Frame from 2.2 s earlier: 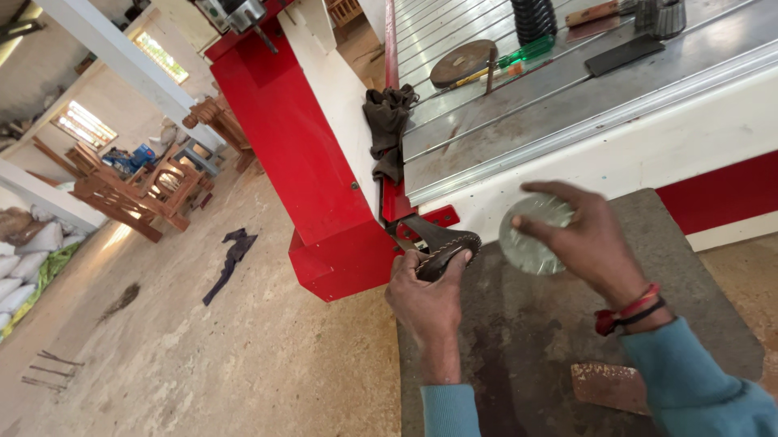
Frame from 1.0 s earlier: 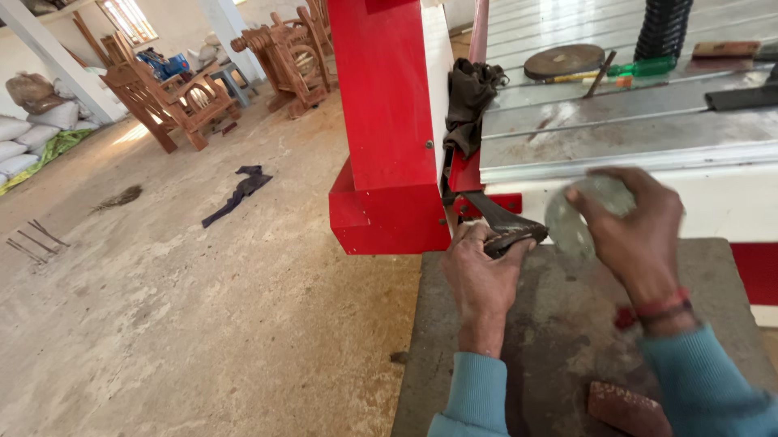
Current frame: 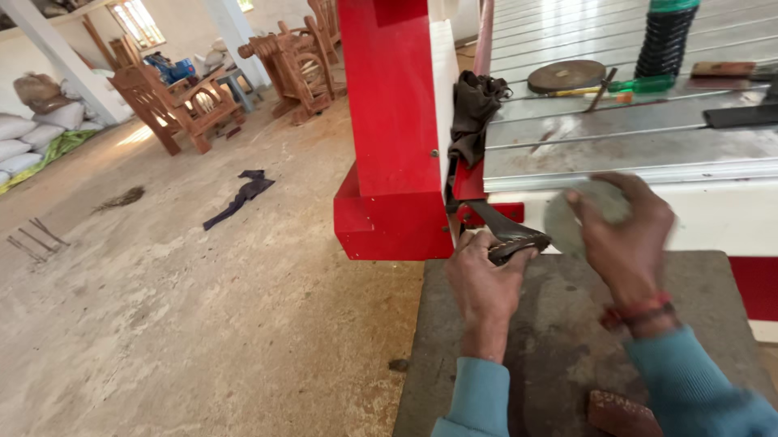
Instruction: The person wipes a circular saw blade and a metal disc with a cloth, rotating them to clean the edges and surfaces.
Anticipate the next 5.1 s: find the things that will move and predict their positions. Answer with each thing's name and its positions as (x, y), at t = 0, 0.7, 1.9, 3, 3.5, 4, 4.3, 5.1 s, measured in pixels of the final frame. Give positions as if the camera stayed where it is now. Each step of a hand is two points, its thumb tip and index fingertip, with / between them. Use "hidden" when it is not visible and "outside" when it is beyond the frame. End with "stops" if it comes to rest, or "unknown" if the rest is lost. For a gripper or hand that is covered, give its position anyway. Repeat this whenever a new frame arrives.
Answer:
shiny pale green disc: (587, 218) (590, 219) (575, 208) (573, 207) (595, 228) (584, 214) (591, 222) (582, 210)
right hand: (570, 191)/(590, 176) (574, 188)/(595, 176) (572, 188)/(590, 176) (568, 183)/(589, 168) (582, 194)/(602, 180) (576, 191)/(595, 180) (583, 199)/(601, 187) (579, 185)/(597, 172)

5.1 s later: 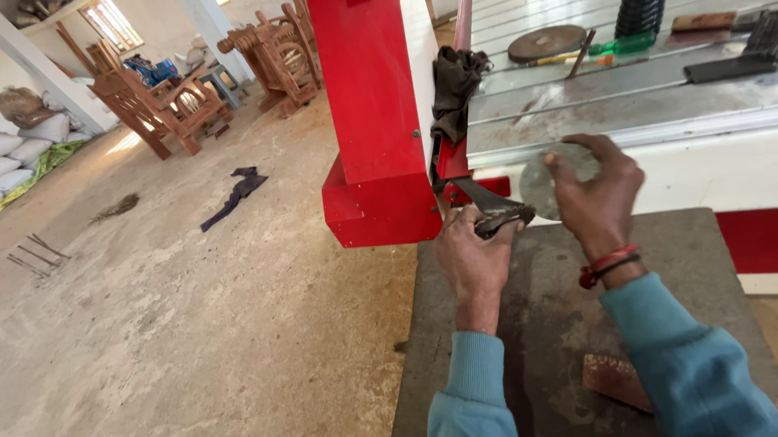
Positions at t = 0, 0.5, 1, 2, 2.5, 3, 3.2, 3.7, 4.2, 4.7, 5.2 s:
shiny pale green disc: (560, 182) (568, 186) (571, 189) (576, 194) (561, 178) (574, 190) (562, 181) (577, 200) (569, 193) (611, 211) (582, 213)
right hand: (556, 157)/(573, 142) (557, 160)/(571, 145) (562, 169)/(579, 152) (563, 163)/(580, 145) (560, 153)/(573, 140) (560, 163)/(574, 147) (559, 157)/(574, 143) (564, 170)/(579, 155) (561, 171)/(576, 157) (600, 184)/(615, 169) (565, 189)/(585, 174)

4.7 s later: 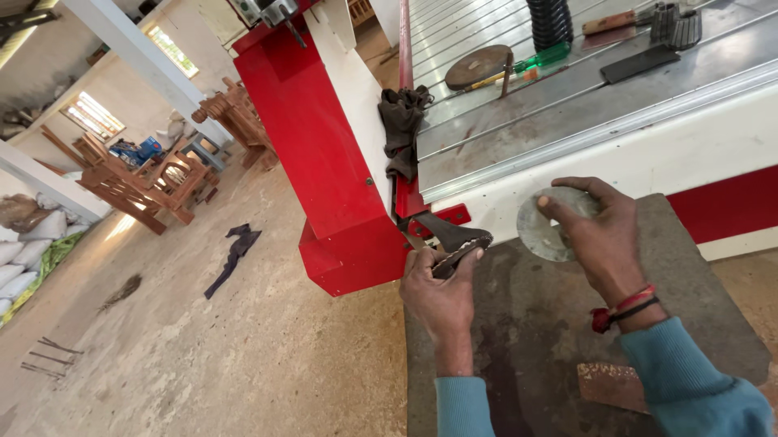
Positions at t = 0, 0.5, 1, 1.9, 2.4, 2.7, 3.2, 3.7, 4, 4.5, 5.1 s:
shiny pale green disc: (558, 223) (531, 230) (524, 226) (504, 204) (522, 222) (525, 222) (511, 208) (515, 211) (504, 207) (522, 221) (552, 247)
left hand: (482, 252)/(452, 266) (479, 255)/(455, 257) (478, 253)/(454, 251) (481, 250)/(454, 254) (477, 253)/(452, 249) (480, 253)/(454, 252) (480, 251)/(458, 252) (479, 251)/(456, 250) (479, 254)/(456, 256) stops
right hand: (541, 201)/(553, 182) (509, 212)/(526, 192) (502, 199)/(519, 177) (491, 182)/(505, 165) (502, 198)/(518, 177) (502, 194)/(516, 175) (496, 190)/(511, 172) (496, 188)/(511, 171) (491, 186)/(504, 169) (506, 200)/(522, 184) (530, 228)/(528, 204)

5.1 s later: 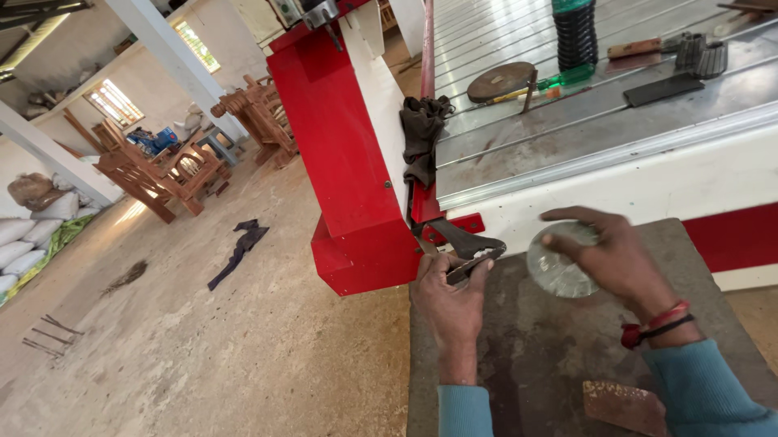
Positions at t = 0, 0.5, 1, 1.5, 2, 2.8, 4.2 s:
shiny pale green disc: (566, 259) (541, 284) (545, 280) (555, 267) (561, 239) (551, 230) (522, 216)
right hand: (546, 238)/(544, 215) (516, 273)/(511, 238) (524, 268)/(518, 242) (534, 253)/(537, 224) (538, 222)/(552, 202) (529, 217)/(543, 194) (511, 195)/(524, 177)

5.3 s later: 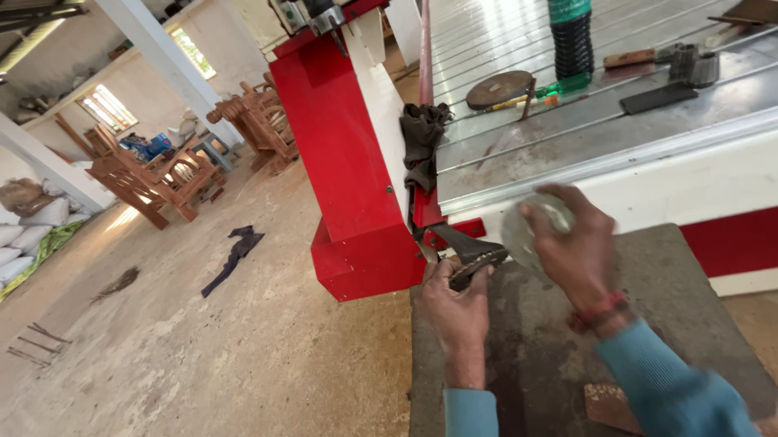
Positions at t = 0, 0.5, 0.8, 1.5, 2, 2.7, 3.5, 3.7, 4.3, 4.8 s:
shiny pale green disc: (540, 231) (537, 224) (547, 237) (540, 231) (530, 224) (524, 220) (542, 236) (523, 220) (538, 230) (519, 219)
right hand: (530, 209)/(542, 191) (521, 204)/(534, 188) (533, 211)/(547, 193) (526, 208)/(539, 191) (523, 199)/(536, 184) (516, 197)/(528, 182) (529, 210)/(542, 194) (516, 198)/(528, 184) (526, 204)/(537, 188) (515, 194)/(525, 179)

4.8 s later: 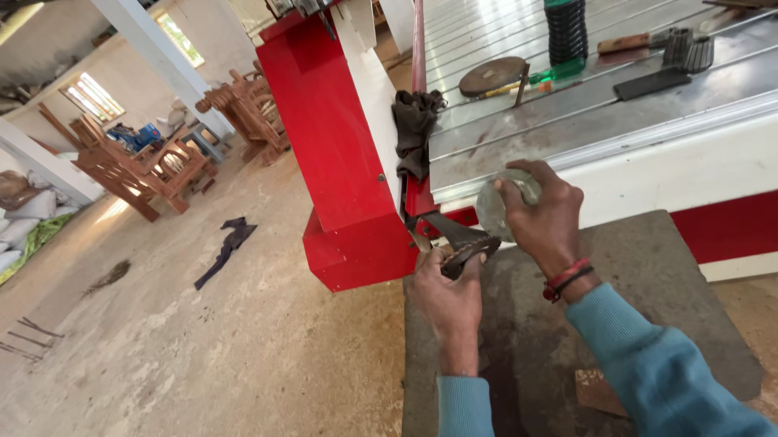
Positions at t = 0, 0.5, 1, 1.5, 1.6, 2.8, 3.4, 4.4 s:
shiny pale green disc: (511, 205) (533, 219) (521, 204) (523, 209) (533, 218) (518, 205) (534, 224) (524, 212)
right hand: (506, 180)/(516, 164) (520, 190)/(533, 172) (509, 182)/(521, 165) (516, 188)/(529, 171) (516, 190)/(528, 172) (505, 180)/(516, 166) (524, 194)/(534, 178) (517, 189)/(525, 172)

